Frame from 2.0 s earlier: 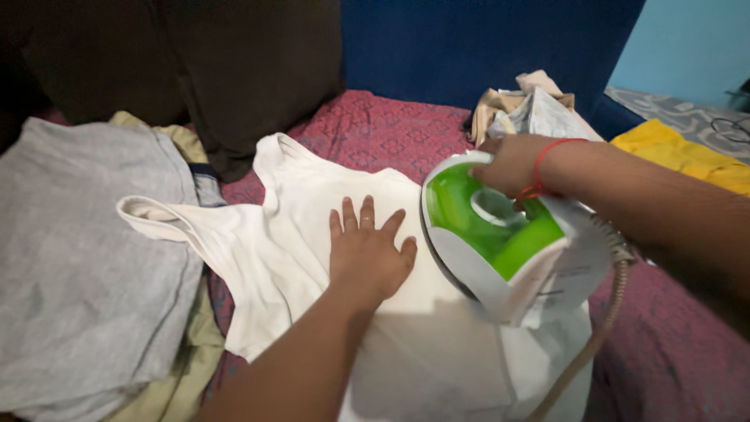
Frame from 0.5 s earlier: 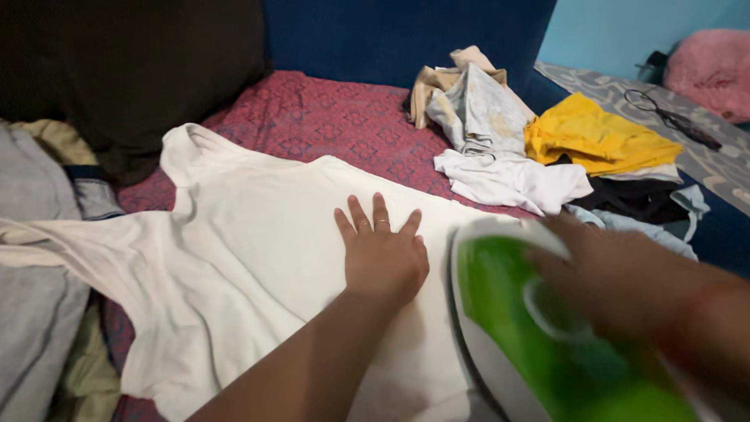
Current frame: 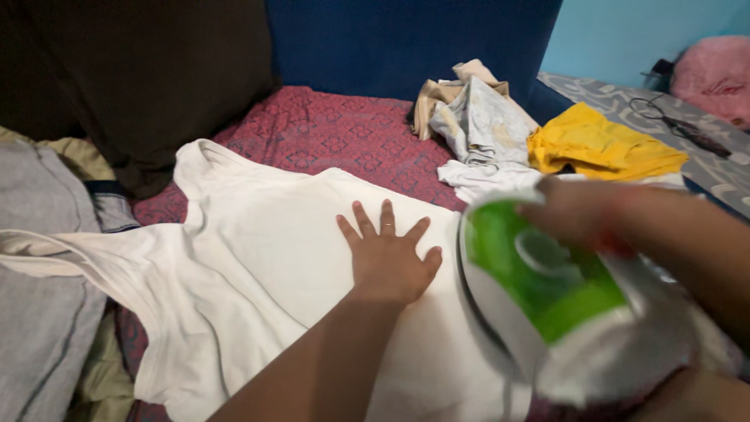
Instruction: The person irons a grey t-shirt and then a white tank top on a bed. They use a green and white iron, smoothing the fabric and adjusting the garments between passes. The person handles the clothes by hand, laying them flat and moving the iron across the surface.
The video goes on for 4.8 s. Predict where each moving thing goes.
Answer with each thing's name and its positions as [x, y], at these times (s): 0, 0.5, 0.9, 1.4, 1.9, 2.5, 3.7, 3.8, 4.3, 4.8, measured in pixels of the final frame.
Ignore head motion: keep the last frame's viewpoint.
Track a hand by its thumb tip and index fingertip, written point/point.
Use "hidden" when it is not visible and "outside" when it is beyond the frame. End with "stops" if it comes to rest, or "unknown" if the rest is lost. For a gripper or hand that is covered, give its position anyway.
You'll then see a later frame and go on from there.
green and white iron: [557, 293] [572, 298] [597, 301] [552, 288] [525, 255] [640, 280] [644, 244] stops
white tank top: [311, 281] [311, 281] [311, 281] [311, 281] [311, 281] [311, 281] [362, 276] [368, 269] [408, 193] [404, 187]
left hand: [438, 252]/[423, 218] [450, 264]/[417, 218] [424, 240]/[408, 206] [357, 218]/[344, 187] [355, 220]/[341, 192] [446, 248]/[444, 223] [327, 183]/[333, 183] [345, 175]/[332, 175] [383, 108]/[397, 65] [293, 203]/[274, 161]
right hand: [516, 211]/[542, 194] [534, 215]/[551, 200] [536, 225]/[547, 198] [506, 215]/[512, 188] [484, 201]/[474, 162] [614, 224]/[601, 187] [521, 230]/[534, 236] [528, 226]/[547, 230] [510, 145]/[541, 124] [434, 311]/[418, 274]

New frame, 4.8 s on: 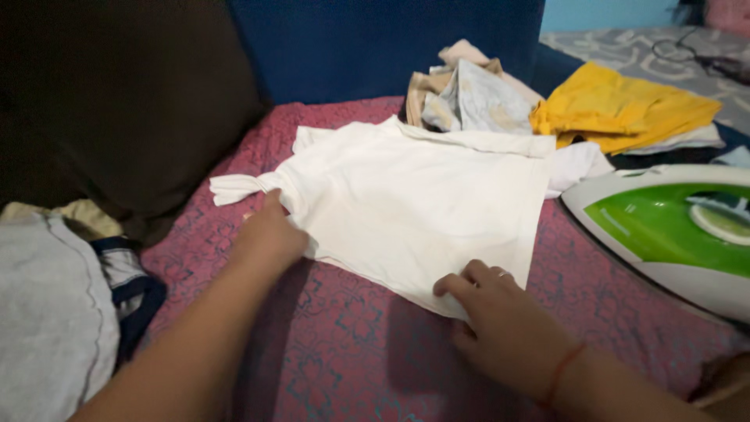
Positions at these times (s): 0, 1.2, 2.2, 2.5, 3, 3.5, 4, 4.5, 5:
green and white iron: [682, 238] [682, 238] [682, 238] [682, 238] [702, 236] [713, 236] [732, 236] [711, 204] [517, 267]
white tank top: [404, 205] [400, 222] [395, 217] [387, 219] [401, 213] stops
left hand: [298, 234]/[272, 194] [232, 184]/[224, 151] [276, 265]/[263, 244] [259, 256]/[240, 238] [293, 244]/[274, 211] [598, 243]/[588, 214] [641, 291]/[640, 295] [644, 246]/[632, 236] [443, 271]/[408, 247]
right hand: [460, 329]/[436, 291] [481, 365]/[466, 328] [488, 361]/[471, 334] [503, 375]/[478, 345] [667, 169]/[668, 144] [703, 190]/[736, 177] [719, 196]/[748, 194] [695, 164]/[742, 158] [485, 206]/[517, 198]

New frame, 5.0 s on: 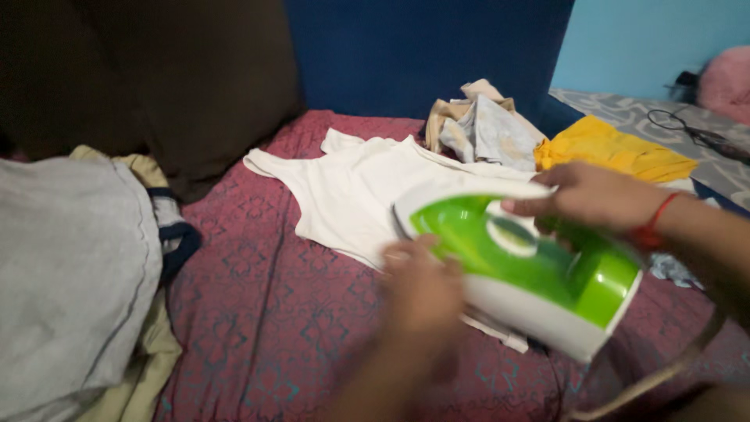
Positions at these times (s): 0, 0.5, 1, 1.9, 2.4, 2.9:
green and white iron: [516, 258] [493, 276] [412, 250] [409, 251] [417, 251] [450, 265]
white tank top: [381, 205] [381, 210] [361, 176] [358, 174] [371, 171] [399, 183]
left hand: [451, 262]/[422, 241] [300, 221]/[287, 225] [296, 226]/[284, 230] [285, 228]/[286, 223] [301, 225]/[297, 218] [312, 216]/[305, 211]
right hand: [496, 212]/[522, 213] [464, 232]/[497, 241] [372, 203]/[410, 208] [361, 207]/[401, 214] [373, 202]/[410, 194] [404, 218]/[439, 229]

